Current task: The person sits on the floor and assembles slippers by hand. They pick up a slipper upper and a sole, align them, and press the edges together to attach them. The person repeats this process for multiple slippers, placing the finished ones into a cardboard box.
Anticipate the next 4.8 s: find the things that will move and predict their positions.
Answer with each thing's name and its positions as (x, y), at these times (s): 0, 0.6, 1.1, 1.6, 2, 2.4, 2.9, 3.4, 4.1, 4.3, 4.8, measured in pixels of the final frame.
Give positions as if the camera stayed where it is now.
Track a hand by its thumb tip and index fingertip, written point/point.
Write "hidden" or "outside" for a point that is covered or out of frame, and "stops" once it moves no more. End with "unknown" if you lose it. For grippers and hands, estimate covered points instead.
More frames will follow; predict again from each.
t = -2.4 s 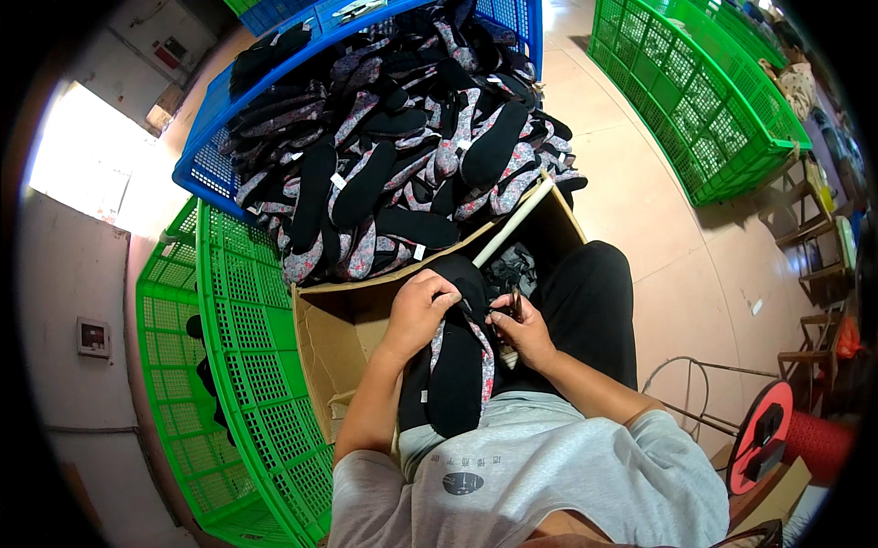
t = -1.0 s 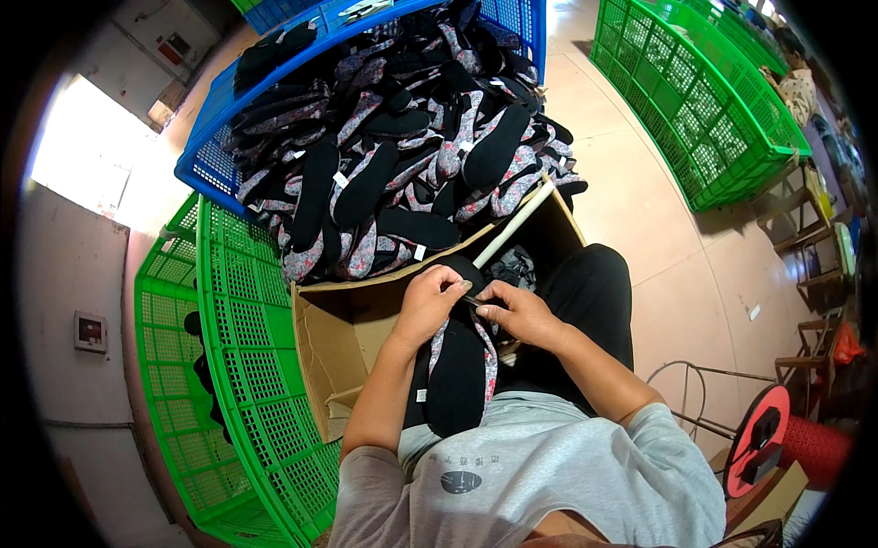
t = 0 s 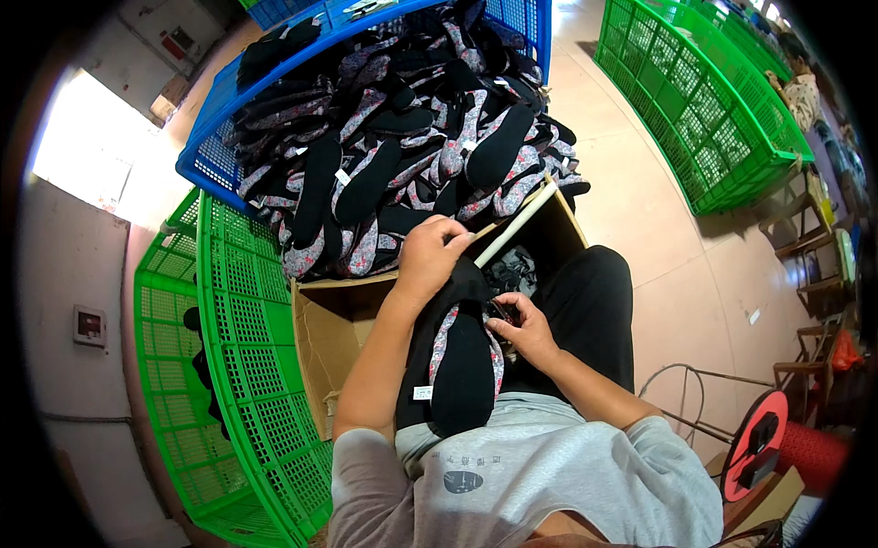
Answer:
left hand: (460, 238)/(462, 236) (451, 293)/(450, 286) (470, 301)/(469, 295) (432, 285)/(431, 282) (433, 300)/(434, 293) (433, 311)/(431, 306) (459, 333)/(458, 331) (391, 308)/(389, 303) (453, 330)/(442, 322) (449, 330)/(442, 324) (431, 329)/(428, 324)

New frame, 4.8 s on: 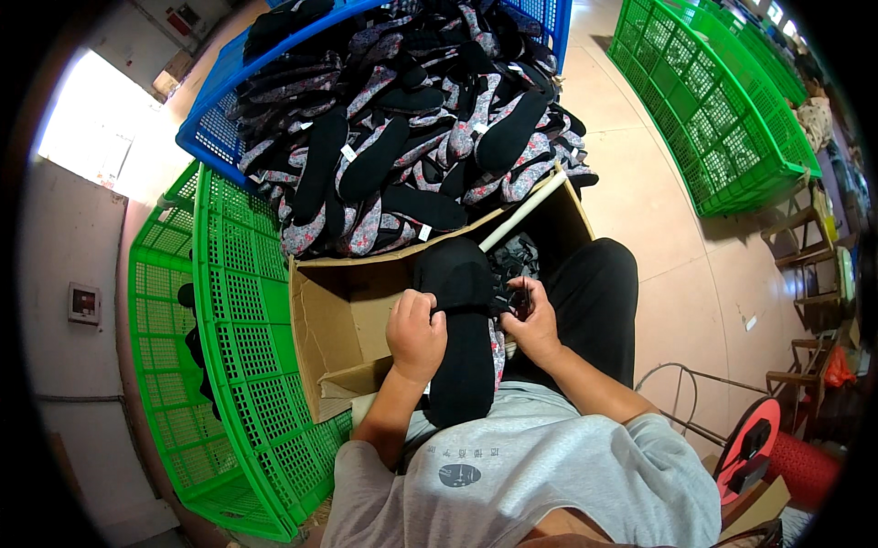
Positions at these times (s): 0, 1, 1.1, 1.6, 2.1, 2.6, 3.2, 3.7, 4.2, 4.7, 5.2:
black slipper with floral lining: (465, 342) (463, 333) (459, 324) (456, 318) (458, 318) (460, 318) (464, 318) (465, 318) (475, 310) (489, 309) (496, 309)
small thread snips: (523, 300) (527, 292) (519, 298) (504, 313) (512, 311) (512, 315) (510, 311) (510, 310) (524, 297) stops
left hand: (435, 313)/(432, 308) (432, 296)/(425, 280) (422, 292)/(418, 275) (416, 289)/(412, 270) (416, 294)/(415, 273) (418, 294)/(416, 275) (435, 291)/(422, 280) (437, 292)/(424, 292) (446, 294)/(447, 284) (465, 297)/(467, 287) (478, 297)/(478, 286)
right hand: (503, 317)/(511, 285) (499, 310)/(507, 284) (499, 316)/(496, 294) (489, 329)/(487, 312) (487, 327)/(496, 317) (486, 324)/(502, 323) (490, 317)/(502, 321) (490, 316)/(501, 320) (501, 307)/(510, 308) stops

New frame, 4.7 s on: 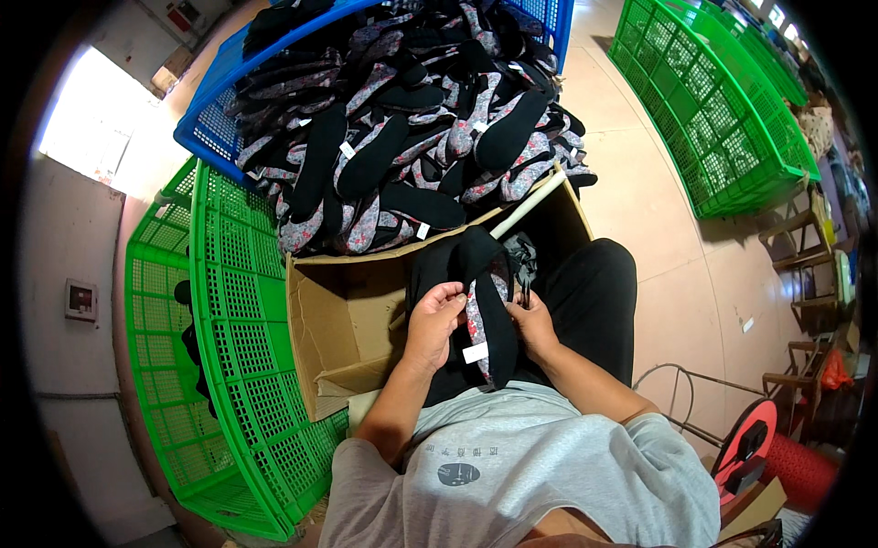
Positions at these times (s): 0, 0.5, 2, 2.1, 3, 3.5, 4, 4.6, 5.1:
black slipper with floral lining: (487, 308) (494, 308) (441, 282) (440, 281) (525, 276) (485, 289) (477, 291) (477, 285) (463, 280)
small thread snips: (525, 297) (525, 296) (527, 294) (529, 292) (562, 286) (505, 316) (491, 320) (489, 283) (483, 246)
left hand: (463, 296)/(465, 286) (476, 296)/(476, 285) (422, 272)/(418, 274) (426, 273)/(423, 274) (499, 263)/(507, 264) (464, 289)/(466, 288) (457, 294)/(454, 292) (459, 295)/(453, 297) (468, 303)/(442, 292)
right hand: (503, 304)/(512, 306) (503, 302)/(510, 305) (510, 293)/(506, 292) (511, 295)/(507, 287) (545, 299)/(547, 270) (496, 331)/(491, 302) (482, 332)/(476, 306) (475, 290)/(480, 279) (460, 260)/(465, 257)

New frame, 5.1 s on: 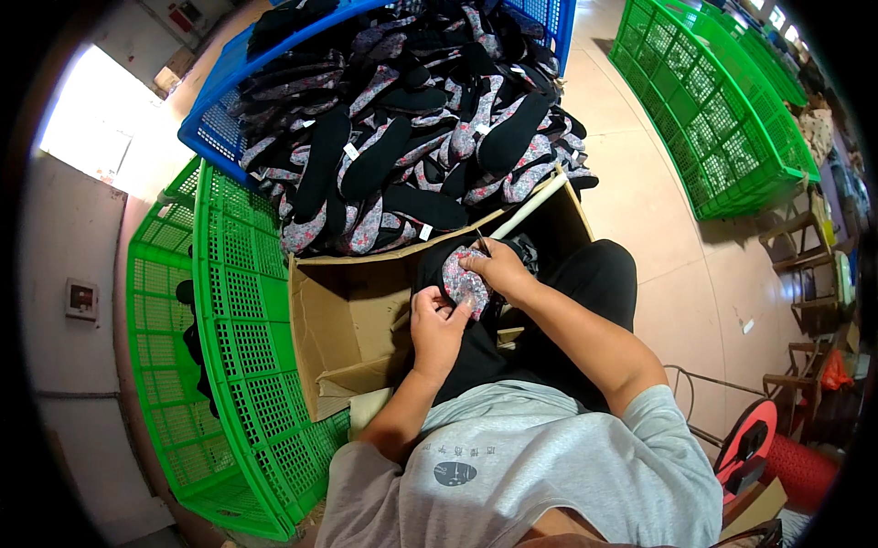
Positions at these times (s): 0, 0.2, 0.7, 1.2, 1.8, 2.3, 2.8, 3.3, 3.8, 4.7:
small thread snips: (484, 247) (483, 245) (489, 246) (481, 276) (478, 277) (520, 249) (503, 266) (496, 270) (481, 281) (499, 287)
left hand: (469, 304)/(444, 293) (480, 311)/(450, 295) (475, 310)/(460, 310) (421, 307)/(417, 302) (456, 297)/(450, 267) (449, 297)/(444, 273) (456, 298)/(456, 272) (452, 284)/(454, 261) (428, 241)/(425, 241) (436, 265)/(440, 254)
right hand: (462, 261)/(467, 258) (463, 260)/(465, 256) (465, 257)/(468, 256) (464, 283)/(466, 292) (456, 281)/(448, 279) (503, 250)/(505, 240) (500, 282)/(499, 263) (499, 286)/(491, 265) (485, 292)/(476, 272) (495, 300)/(488, 286)

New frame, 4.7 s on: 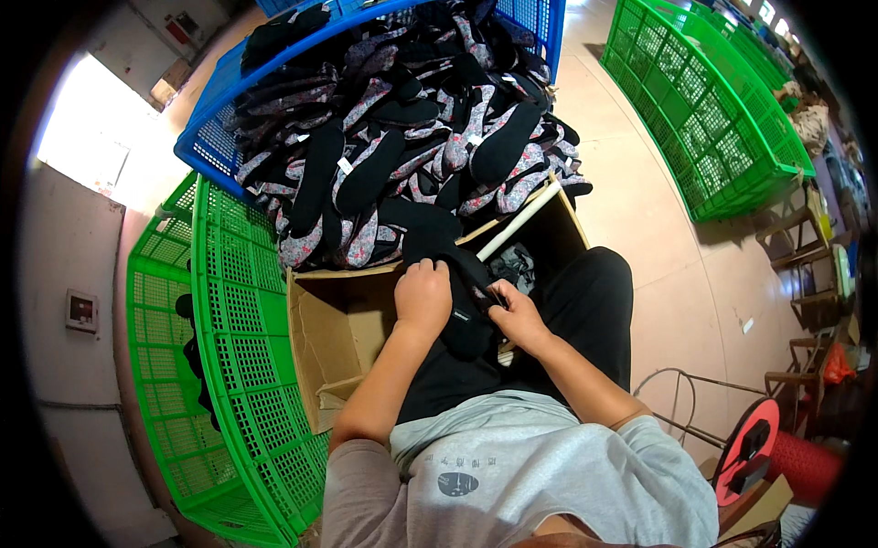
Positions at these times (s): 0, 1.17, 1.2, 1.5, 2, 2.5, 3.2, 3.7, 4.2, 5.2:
black slipper with floral lining: (456, 288) (440, 307) (440, 307) (437, 304) (451, 303) (458, 308) (443, 322) (445, 331) (445, 332) (438, 316)
small thread snips: (495, 297) (529, 284) (529, 284) (533, 285) (541, 285) (537, 288) (537, 295) (536, 299) (536, 300) (534, 293)
left hand: (433, 277)/(437, 266) (377, 283)/(364, 266) (374, 283)/(360, 267) (367, 290)/(356, 274) (387, 295)/(384, 285) (431, 303)/(430, 295) (523, 319)/(498, 323) (522, 323)/(509, 328) (510, 322)/(498, 337) (493, 308)/(486, 301)
right hand: (492, 310)/(484, 296) (522, 287)/(511, 294) (522, 286)/(511, 293) (522, 287)/(508, 311) (531, 282)/(524, 298) (527, 286)/(514, 293) (528, 288)/(505, 295) (523, 297)/(502, 299) (526, 296)/(505, 298) (522, 291)/(508, 290)

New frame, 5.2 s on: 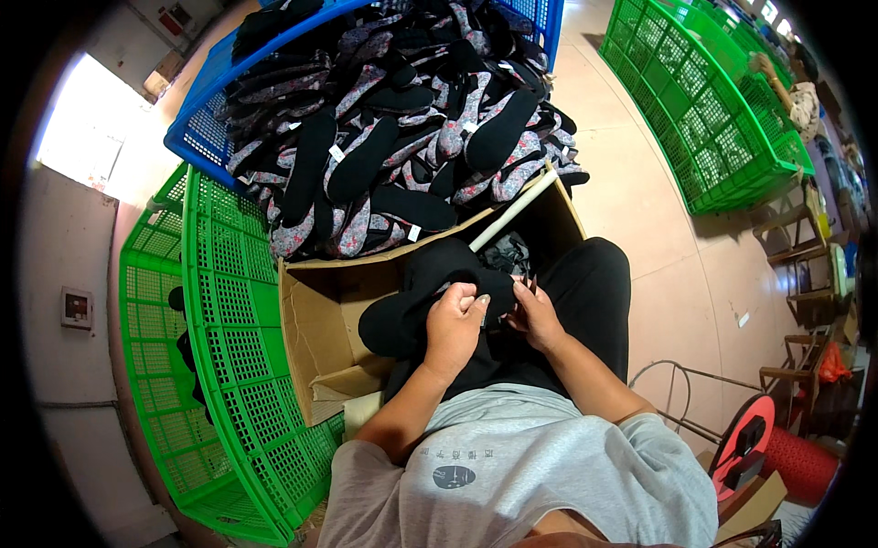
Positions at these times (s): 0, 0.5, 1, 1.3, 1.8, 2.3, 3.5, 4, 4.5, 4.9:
black slipper with floral lining: (431, 307) (431, 307) (431, 308) (433, 309) (434, 319) (438, 316) (520, 327) (516, 316) (517, 316) (469, 278)
left hand: (487, 299)/(480, 291) (487, 298)/(482, 294) (490, 300)/(483, 300) (493, 298)/(489, 293) (498, 315)/(488, 320) (504, 310)/(492, 316) (459, 290)/(462, 273) (474, 326)/(498, 337) (495, 351)/(509, 329) (444, 315)/(452, 289)
right hand: (517, 282)/(503, 280) (517, 282)/(505, 280) (517, 281)/(506, 282) (517, 283)/(505, 279) (512, 291)/(504, 281) (522, 276)/(515, 275) (559, 257)/(514, 256) (553, 257)/(511, 258) (557, 256)/(514, 257) (549, 262)/(527, 258)

